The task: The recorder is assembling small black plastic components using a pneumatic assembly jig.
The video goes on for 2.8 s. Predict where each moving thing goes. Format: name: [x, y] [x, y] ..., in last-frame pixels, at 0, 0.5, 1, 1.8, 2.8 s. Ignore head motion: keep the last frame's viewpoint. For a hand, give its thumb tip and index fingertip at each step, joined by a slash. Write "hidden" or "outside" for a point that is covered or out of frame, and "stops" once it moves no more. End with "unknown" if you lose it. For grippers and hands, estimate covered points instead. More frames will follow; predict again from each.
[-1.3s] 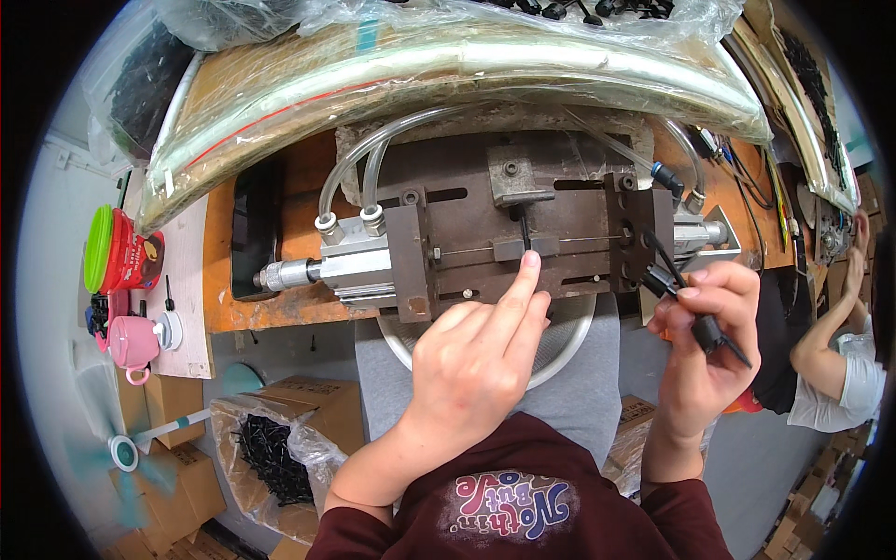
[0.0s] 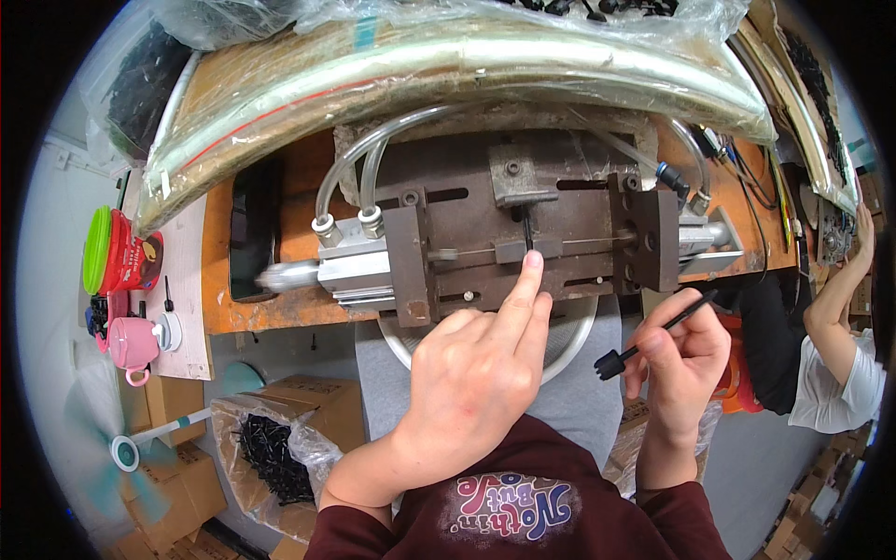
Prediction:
black plastic stem with cylindrical head: [650, 337] [531, 283] [531, 223] [541, 268] [525, 237]
bunch of black plastic stems: hidden hidden [537, 1] outside [667, 302]
left hand: [525, 338]/[534, 303] [538, 375]/[544, 339] [541, 328]/[539, 303] [562, 374]/[557, 344] [526, 345]/[535, 313]
right hand: [629, 327]/[642, 329] [608, 74]/[611, 57] [573, 11]/outside outside [649, 308]/[656, 276]

